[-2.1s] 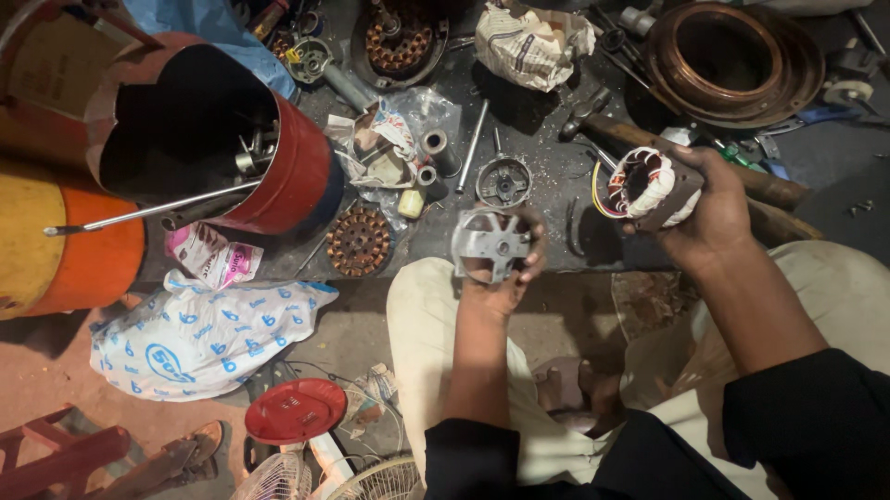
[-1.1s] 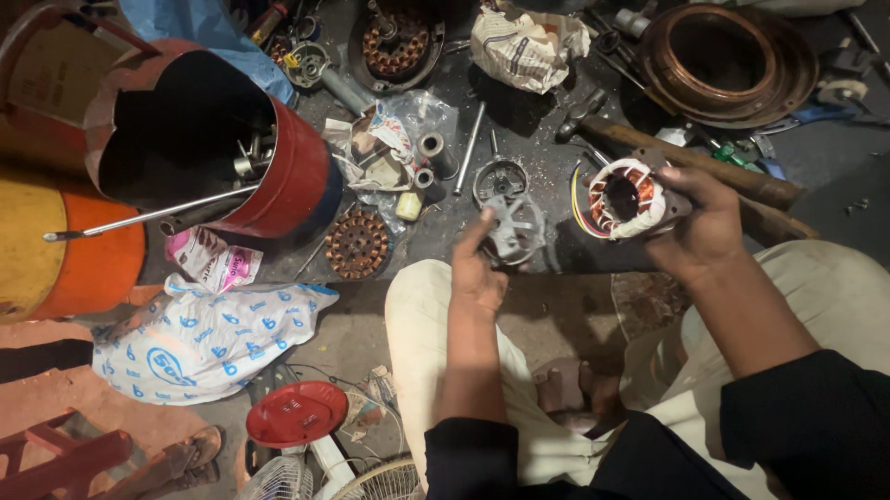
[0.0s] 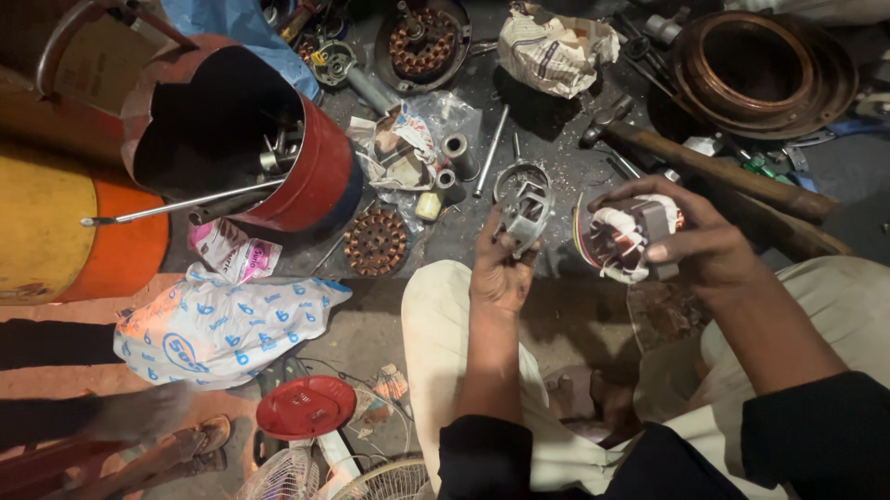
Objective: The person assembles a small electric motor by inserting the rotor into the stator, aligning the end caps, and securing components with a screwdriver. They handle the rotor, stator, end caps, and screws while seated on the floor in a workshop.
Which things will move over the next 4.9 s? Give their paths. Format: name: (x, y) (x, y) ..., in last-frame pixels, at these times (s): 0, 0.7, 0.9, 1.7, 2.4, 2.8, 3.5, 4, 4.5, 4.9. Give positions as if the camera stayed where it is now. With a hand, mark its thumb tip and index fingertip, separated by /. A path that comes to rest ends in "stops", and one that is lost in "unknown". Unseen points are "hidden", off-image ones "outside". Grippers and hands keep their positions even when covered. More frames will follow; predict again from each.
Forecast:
grey metal motor end cap: (526, 219) (542, 216) (548, 217) (550, 222) (552, 221) (557, 220) (565, 223) (570, 223) (570, 215) (562, 210)
stator with white-wrapped copper windings and wires: (636, 236) (618, 245) (619, 236) (617, 222) (623, 208) (617, 216) (631, 214) (628, 210) (627, 210) (615, 204)
left hand: (509, 235)/(506, 200) (508, 216)/(535, 202) (517, 213)/(538, 199) (518, 221)/(537, 204) (525, 225)/(541, 199) (531, 226)/(546, 192) (539, 221)/(555, 192) (547, 218)/(553, 198) (574, 237)/(560, 198) (571, 238)/(551, 189)
right hand: (664, 254)/(619, 195) (641, 250)/(602, 200) (630, 233)/(605, 190) (603, 262)/(604, 188) (611, 235)/(630, 169) (625, 246)/(623, 177) (648, 226)/(627, 169) (644, 228)/(632, 166) (636, 216)/(630, 170) (647, 193)/(624, 174)

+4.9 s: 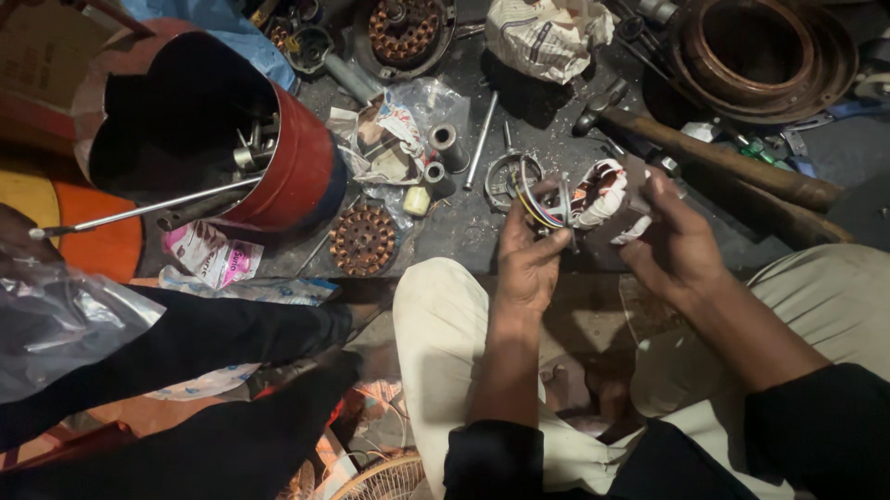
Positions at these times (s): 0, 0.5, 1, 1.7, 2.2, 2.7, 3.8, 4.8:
stator with white-wrapped copper windings and wires: (615, 199) (612, 205) (609, 208) (607, 211) (603, 206) (598, 210) hidden (602, 214)
left hand: (569, 236)/(546, 183) (560, 222)/(560, 207) (560, 220)/(561, 211) (569, 220)/(546, 197) (564, 221)/(552, 182) (571, 225)/(548, 193) (640, 250)/(652, 177) (540, 259)/(568, 62)
right hand: (651, 188)/(623, 166) (619, 192)/(603, 191) (609, 202)/(606, 186) (600, 214)/(602, 190) (596, 228)/(605, 183) (596, 246)/(597, 187) (595, 260)/(586, 189) (602, 250)/(586, 186)

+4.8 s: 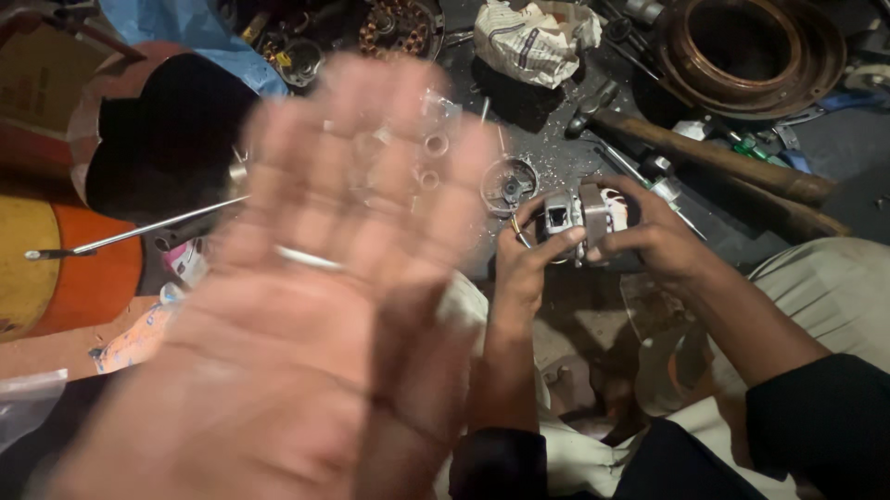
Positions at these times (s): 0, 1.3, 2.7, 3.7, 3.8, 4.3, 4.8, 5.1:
grey metal motor end cap: (562, 221) (562, 207) (563, 212) (567, 230) (570, 232) (598, 247) (639, 266) (649, 280)
stator with white-wrapped copper windings and wires: (601, 217) (600, 205) (597, 208) (601, 237) (603, 240) (637, 253) (679, 261) (688, 273)
left hand: (535, 278)/(554, 81) (580, 241)/(562, 185) (585, 248)/(567, 186) (575, 228)/(561, 201) (581, 233)/(565, 205) (629, 266)/(590, 213) (667, 324)/(645, 250) (663, 322)/(666, 264)
right hand: (601, 252)/(583, 188) (607, 249)/(587, 168) (592, 256)/(591, 169) (594, 285)/(585, 197) (596, 287)/(587, 200) (620, 302)/(603, 212) (663, 309)/(639, 214) (684, 323)/(642, 226)

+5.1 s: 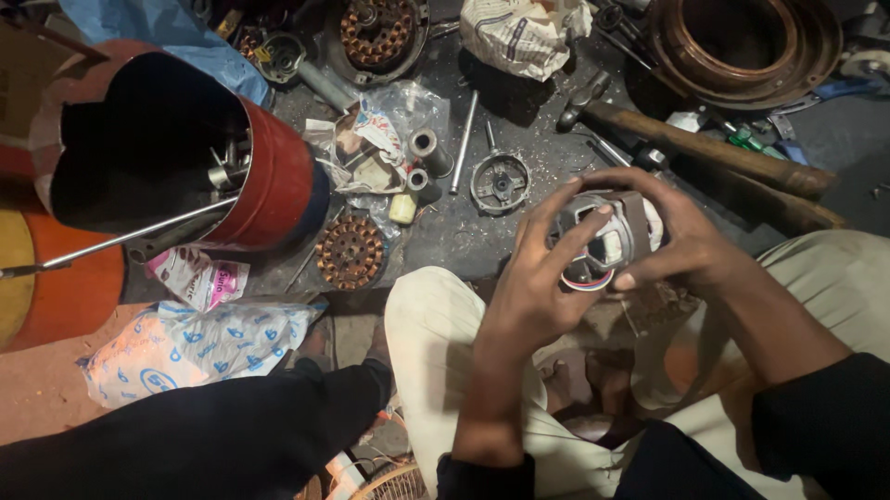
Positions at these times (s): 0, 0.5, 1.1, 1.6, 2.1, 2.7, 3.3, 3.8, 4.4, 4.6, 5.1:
grey metal motor end cap: (592, 236) (616, 255) (617, 310) (628, 340) (626, 333) (627, 325) (627, 345) (628, 396) outside outside outside
stator with white-wrapped copper windings and wires: (634, 226) (658, 242) (651, 300) (664, 340) (668, 329) (673, 325) (674, 344) (702, 409) outside outside outside
left hand: (610, 282)/(606, 215) (646, 299)/(619, 225) (660, 320)/(612, 243) (653, 375)/(615, 297) (665, 374)/(608, 282) (669, 365)/(612, 273) (648, 339)/(624, 289) (645, 379)/(644, 340) outside/(679, 411) outside/(708, 474) outside
right hand: (631, 281)/(590, 182) (662, 290)/(607, 192) (664, 314)/(625, 225) (648, 392)/(626, 284) (678, 385)/(647, 287) (687, 387)/(647, 281) (700, 407)/(679, 293) outside/(710, 362) outside outside outside

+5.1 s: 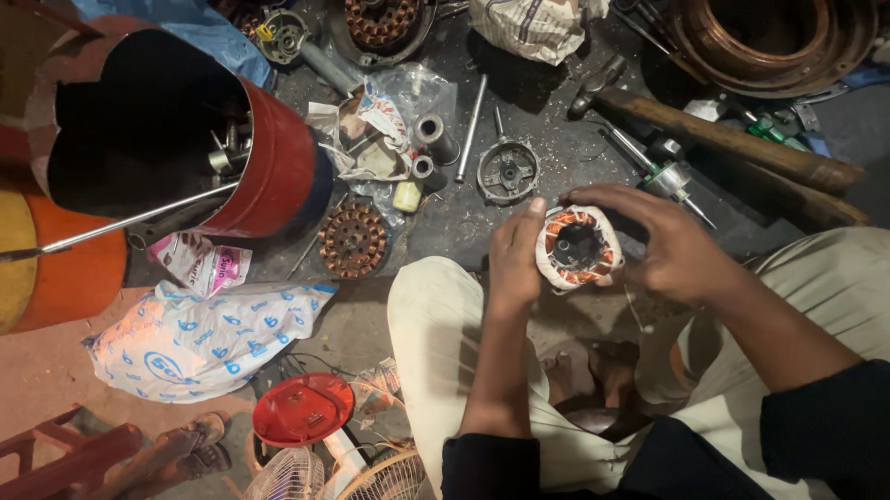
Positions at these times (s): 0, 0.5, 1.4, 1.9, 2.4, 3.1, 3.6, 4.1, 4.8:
grey metal motor end cap: (572, 253) (530, 227) (524, 256) (497, 268) hidden hidden hidden hidden hidden
stator with white-wrapped copper windings and wires: (577, 247) (533, 218) (538, 240) (526, 236) hidden hidden hidden hidden hidden
rotor with steel shaft: (667, 179) (667, 179) (667, 179) (667, 179) (738, 125) hidden (430, 235) (401, 236) (355, 290)
left hand: (568, 204)/(581, 230) (465, 199)/(512, 191) (514, 220)/(505, 176) (372, 208)/(412, 166) unknown
right hand: (641, 292)/(618, 199) (591, 267)/(592, 167) (582, 345)/(556, 122) (541, 463)/(495, 74) unknown

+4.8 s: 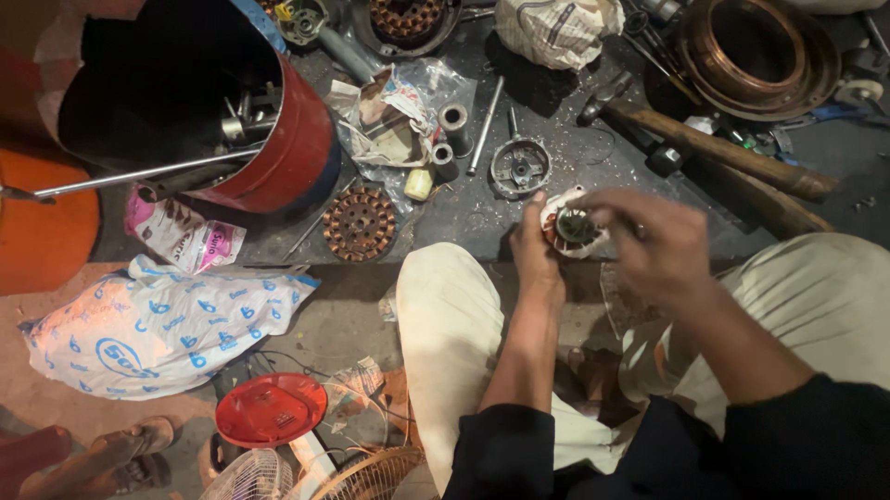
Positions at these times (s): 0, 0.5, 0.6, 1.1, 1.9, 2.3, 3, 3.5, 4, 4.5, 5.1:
grey metal motor end cap: (570, 239) (580, 232) (582, 231) (593, 224) (601, 223) (611, 219) (606, 217) (609, 213) (608, 216) (617, 218) (613, 208)
stator with white-wrapped copper windings and wires: (574, 225) (575, 222) (576, 219) (600, 206) (608, 204) (618, 200) (618, 196) (627, 190) (625, 194) (631, 198) (630, 187)
rotor with steel shaft: (576, 225) (575, 226) (577, 223) (599, 210) (611, 206) (621, 203) (619, 193) (629, 186) (630, 192) (631, 197) (629, 190)
left hand: (535, 188)/(559, 189) (541, 178)/(557, 184) (544, 174)/(562, 183) (564, 163)/(574, 170) (571, 158)/(595, 163) (580, 156)/(604, 158) (582, 158)/(600, 159) (593, 165)/(596, 166) (592, 161)/(607, 160) (592, 160)/(617, 152) (596, 151)/(619, 146)
right hand: (598, 212)/(581, 203) (602, 209)/(584, 199) (600, 209)/(586, 196) (615, 205)/(605, 189) (623, 186)/(618, 171) (639, 189)/(628, 173) (647, 176)/(655, 159) (666, 162)/(670, 149) (661, 165)/(660, 153) (657, 180)/(649, 159) (650, 171)/(651, 153)

